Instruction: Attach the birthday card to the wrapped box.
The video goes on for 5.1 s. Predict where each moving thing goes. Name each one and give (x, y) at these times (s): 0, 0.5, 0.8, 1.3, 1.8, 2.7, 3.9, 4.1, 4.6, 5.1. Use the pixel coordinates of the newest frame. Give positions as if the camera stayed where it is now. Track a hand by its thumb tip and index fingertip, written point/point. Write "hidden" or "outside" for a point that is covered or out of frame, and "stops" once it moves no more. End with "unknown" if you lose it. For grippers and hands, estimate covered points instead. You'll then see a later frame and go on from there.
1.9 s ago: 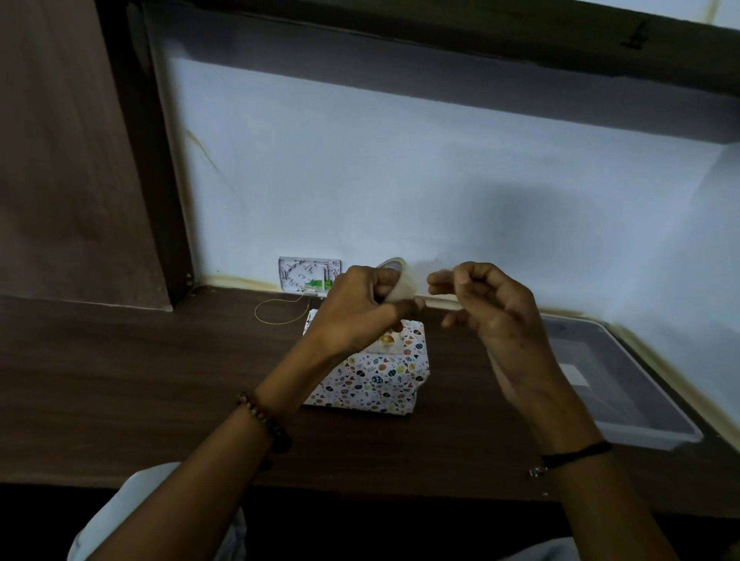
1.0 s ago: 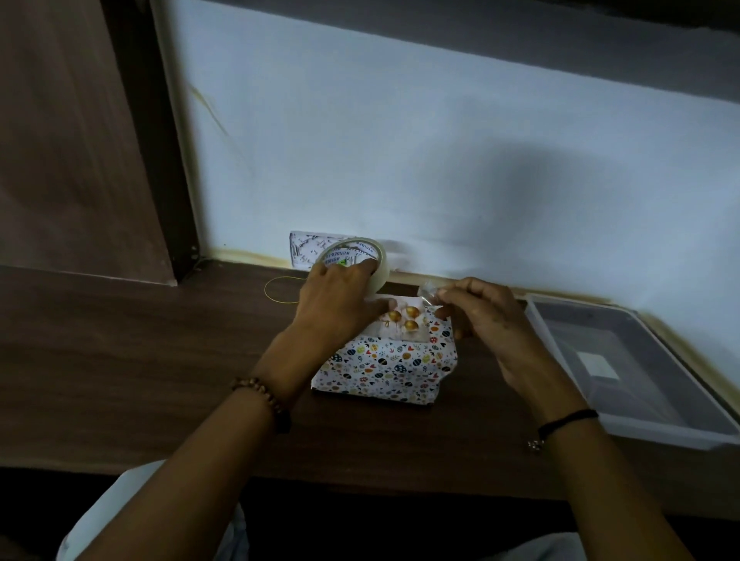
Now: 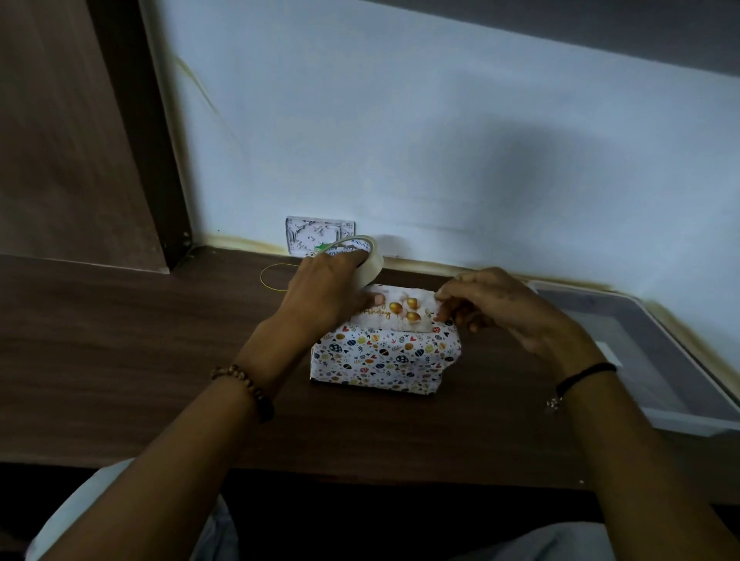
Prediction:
roll of clear tape: (351, 261) (353, 261) (353, 261) (353, 261) (352, 261) (349, 253) (384, 281) (376, 276) (366, 279) (361, 285)
left hand: (384, 295)/(369, 265) (384, 294)/(369, 263) (384, 294)/(367, 264) (385, 294)/(368, 263) (384, 293)/(367, 265) (383, 283)/(367, 252) (365, 217)/(367, 269) (357, 211)/(353, 257) (362, 217)/(359, 263) (363, 217)/(368, 265)
right hand: (437, 293)/(434, 306) (430, 289)/(432, 307) (424, 299)/(434, 311) (428, 305)/(434, 305) (437, 294)/(452, 296) (420, 292)/(453, 289) (384, 281)/(387, 236) (387, 279)/(392, 233) (382, 279)/(385, 243) (386, 279)/(385, 257)

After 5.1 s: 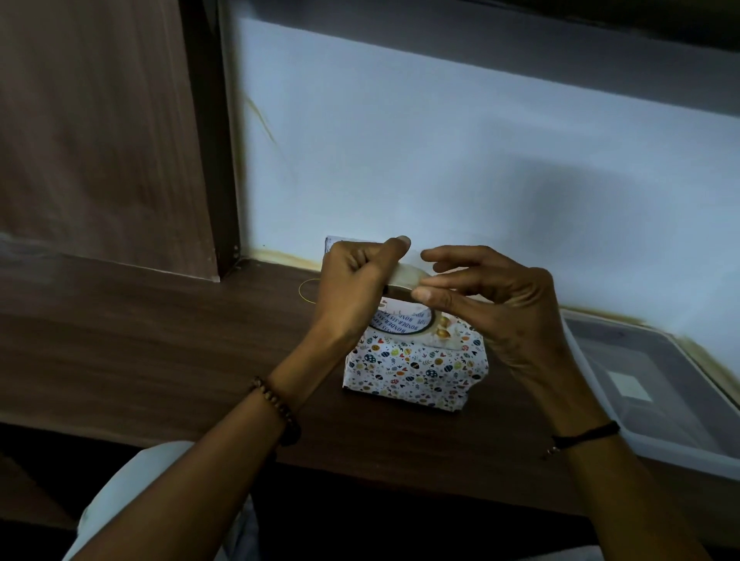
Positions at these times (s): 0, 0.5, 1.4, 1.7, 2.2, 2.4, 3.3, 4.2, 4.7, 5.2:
roll of clear tape: (401, 301) (395, 308) (349, 308) (308, 341) (300, 366) (300, 367) (303, 358) (301, 360) (301, 352) (369, 333)
small piece of clear tape: hidden hidden (420, 261) (417, 276) (403, 292) (394, 292) (384, 317) hidden hidden hidden
left hand: (405, 242)/(410, 283) (410, 242)/(391, 289) (363, 238)/(355, 279) (361, 280)/(370, 289) (378, 323)/(399, 311) (377, 323)/(398, 311) (378, 324)/(386, 312) (371, 308)/(388, 298) (363, 295)/(372, 300) (388, 249)/(406, 253)
right hand: (424, 297)/(425, 278) (423, 284)/(420, 286) (439, 257)/(432, 265) (428, 270)/(425, 277) (406, 285)/(412, 288) (395, 285)/(403, 289) (382, 310)/(380, 311) (385, 346)/(389, 323) (421, 300)/(416, 298) (404, 316)/(385, 308)

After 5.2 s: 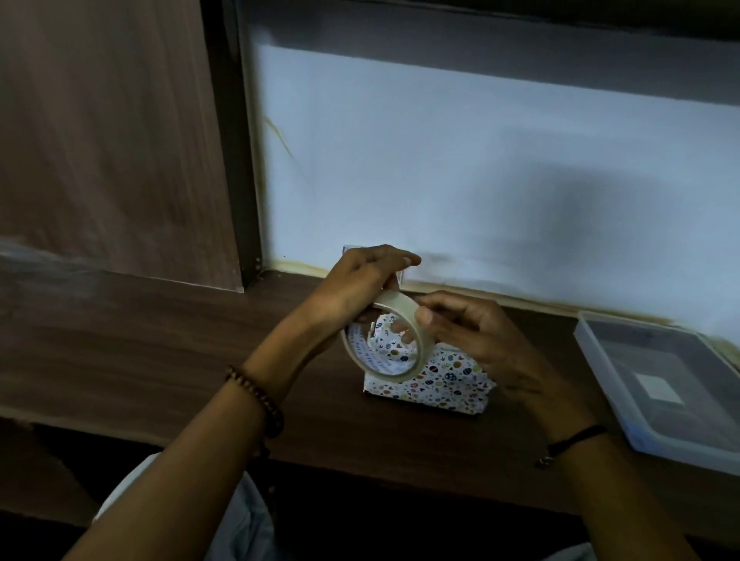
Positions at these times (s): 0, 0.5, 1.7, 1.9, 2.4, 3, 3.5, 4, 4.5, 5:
roll of clear tape: (387, 335) (493, 289) (651, 362) (658, 381) (644, 391) (653, 397) (661, 403) stops
left hand: (403, 255)/(421, 259) (457, 262)/(477, 276) (630, 381)/(620, 363) (633, 384)/(623, 362) (626, 402)/(615, 373) (612, 402)/(609, 379) (598, 384)/(607, 360) (478, 325)/(491, 300) (329, 332)/(327, 303) (353, 338)/(358, 330)
right hand: (421, 319)/(402, 313) (522, 267)/(496, 268) (654, 377)/(651, 360) (655, 390)/(654, 386) (651, 410)/(654, 402) (633, 376)/(628, 378) (598, 354)/(590, 349) (510, 329)/(508, 325) (488, 326)/(497, 319) (394, 328)/(411, 311)

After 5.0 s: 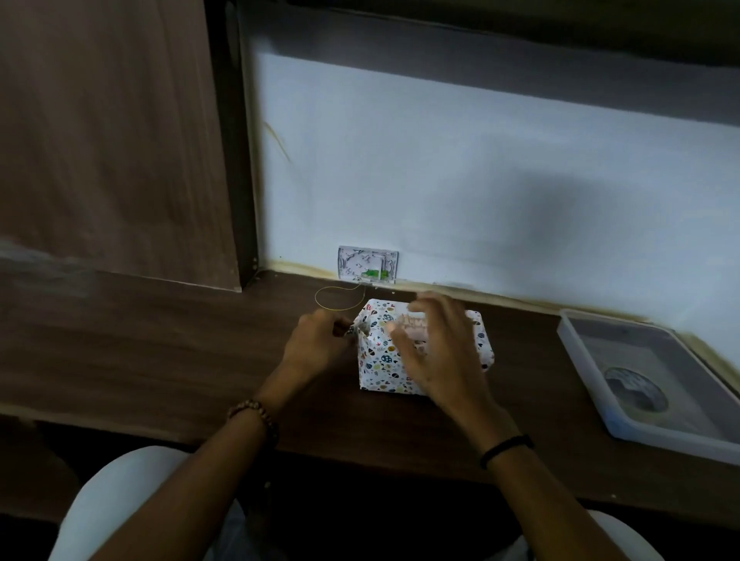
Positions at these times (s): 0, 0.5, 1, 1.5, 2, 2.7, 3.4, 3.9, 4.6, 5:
left hand: (352, 335)/(356, 328) (355, 344)/(352, 340) (360, 344)/(359, 340) (362, 347)/(367, 339) (359, 355)/(373, 363) (356, 342)/(370, 342) (352, 340)/(368, 349) (365, 334)/(375, 353) (391, 312)/(384, 328) (392, 312)/(385, 328)
right hand: (392, 325)/(408, 309) (364, 345)/(374, 313) (364, 355)/(370, 305) (363, 368)/(372, 298) (363, 374)/(373, 298) (376, 349)/(396, 287) (501, 331)/(490, 330) (498, 340)/(481, 342) (459, 374)/(473, 354) (456, 376)/(468, 365)

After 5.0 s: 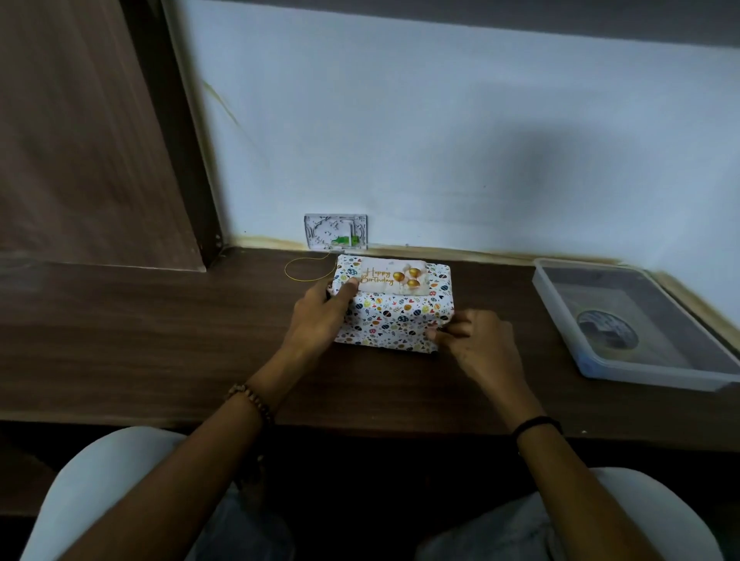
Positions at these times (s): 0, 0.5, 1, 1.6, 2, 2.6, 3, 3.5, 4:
patterned gift box with birthday card: (391, 304) (389, 301) (382, 300) (382, 301) (382, 299) (396, 291) (411, 287) (414, 288) (417, 291)
left hand: (355, 274)/(352, 293) (353, 273)/(353, 290) (352, 270)/(354, 290) (346, 271)/(347, 281) (315, 272)/(335, 282) (335, 259)/(350, 274) (358, 261)/(362, 277) (362, 276)/(355, 262) (493, 347)/(513, 334)
right hand: (426, 333)/(439, 322) (412, 330)/(431, 307) (406, 331)/(439, 291) (415, 343)/(438, 294) (406, 343)/(432, 303) (400, 319)/(425, 296) (429, 304)/(442, 298) (445, 316)/(467, 303) (551, 335)/(565, 316)

